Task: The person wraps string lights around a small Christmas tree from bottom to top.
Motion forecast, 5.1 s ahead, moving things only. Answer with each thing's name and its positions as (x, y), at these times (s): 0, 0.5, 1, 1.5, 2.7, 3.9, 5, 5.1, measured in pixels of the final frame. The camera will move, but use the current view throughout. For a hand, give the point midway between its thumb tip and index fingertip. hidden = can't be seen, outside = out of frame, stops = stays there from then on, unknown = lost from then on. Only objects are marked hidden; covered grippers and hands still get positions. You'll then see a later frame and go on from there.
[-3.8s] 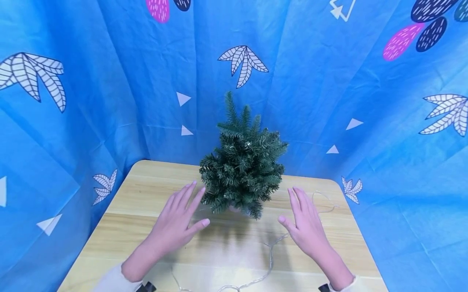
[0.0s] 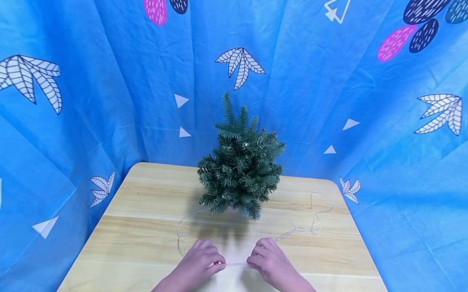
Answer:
white string lights: (238, 264) (243, 257) (266, 236) (282, 227) (279, 210) (284, 199) (295, 214) (301, 215)
left hand: (222, 268) (221, 268) (211, 263) (201, 261) (180, 207) (209, 189) (284, 208) (294, 208)
right hand: (243, 265) (256, 250) (279, 229) (304, 217) (329, 212) (364, 209) (332, 213) (327, 214)

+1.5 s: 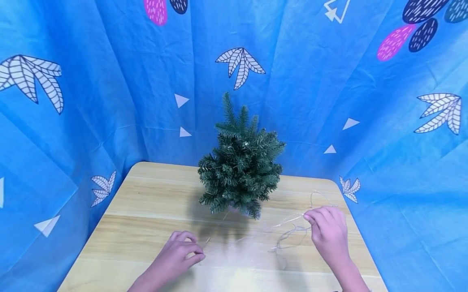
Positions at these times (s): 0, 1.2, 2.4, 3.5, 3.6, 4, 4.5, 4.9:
white string lights: (282, 225) (281, 207) (286, 196) (295, 210) (301, 211) (312, 208) (316, 207) (324, 195)
left hand: (202, 259) (181, 206) (209, 188) (284, 207) (294, 207) (310, 205) (316, 202) (321, 185)
right hand: (304, 216) (329, 211) (364, 207) (332, 212) (327, 213) (316, 214) (318, 212) (322, 210)

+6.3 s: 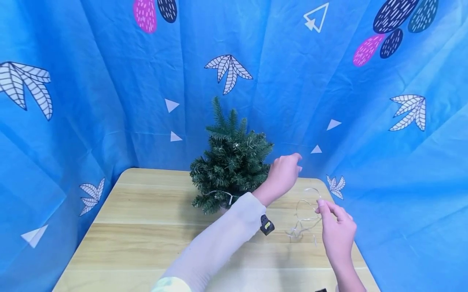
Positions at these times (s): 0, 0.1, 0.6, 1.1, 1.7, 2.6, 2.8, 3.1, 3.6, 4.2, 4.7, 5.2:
white string lights: (301, 207) (302, 207) (305, 207) (315, 169) (300, 157) (290, 157) (287, 151) (281, 145) (263, 136) (251, 156) (257, 157) (271, 171)
left hand: (302, 164) (306, 169) (315, 179) (310, 154) (294, 127) (275, 99) (270, 94) (260, 90) (237, 89) (230, 94) (244, 93) (274, 148)
right hand: (316, 205) (317, 201) (313, 187) (313, 183) (299, 188) (296, 195) (297, 196) (295, 198) (290, 199) stops

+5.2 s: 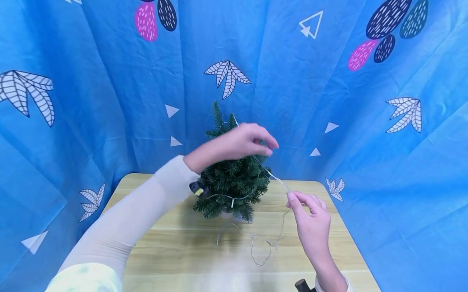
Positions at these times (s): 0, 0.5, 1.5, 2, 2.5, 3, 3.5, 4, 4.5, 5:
white string lights: (269, 173) (278, 176) (263, 147) (249, 147) (237, 151) (232, 166) (241, 182) (244, 189) (242, 194) (241, 199)
left hand: (272, 150) (274, 175) (240, 88) (213, 80) (185, 89) (163, 118) (164, 155) (181, 178) (195, 185) (198, 184)
right hand: (286, 198) (286, 196) (275, 200) (273, 204) (277, 208) (287, 210) (309, 212) (333, 207) stops

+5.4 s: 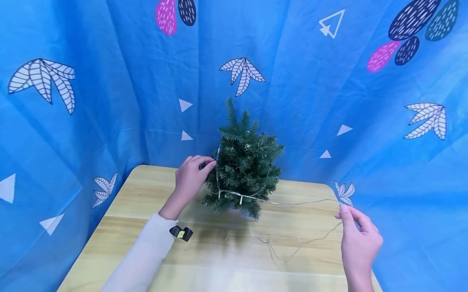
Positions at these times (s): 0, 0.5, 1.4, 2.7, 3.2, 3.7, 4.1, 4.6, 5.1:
white string lights: (249, 196) (251, 192) (249, 193) (280, 205) (276, 181) (273, 167) (273, 164) stops
left hand: (212, 162) (204, 147) (198, 153) (313, 190) (314, 153) (311, 129) (305, 123) (284, 123) (273, 130)
right hand: (340, 207) (338, 208) (334, 208) (317, 198) (318, 197) (319, 199) (316, 201) (313, 201) (309, 198)

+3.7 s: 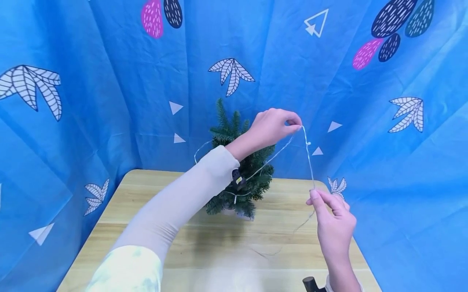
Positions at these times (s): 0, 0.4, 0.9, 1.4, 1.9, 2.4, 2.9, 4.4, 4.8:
left hand: (299, 127) (293, 122) (273, 122) (263, 129) (260, 130) (288, 162) (282, 149) (236, 97) (227, 93)
right hand: (308, 195) (305, 197) (303, 197) (299, 194) (297, 192) (295, 190) (290, 186) (272, 197) (265, 200)

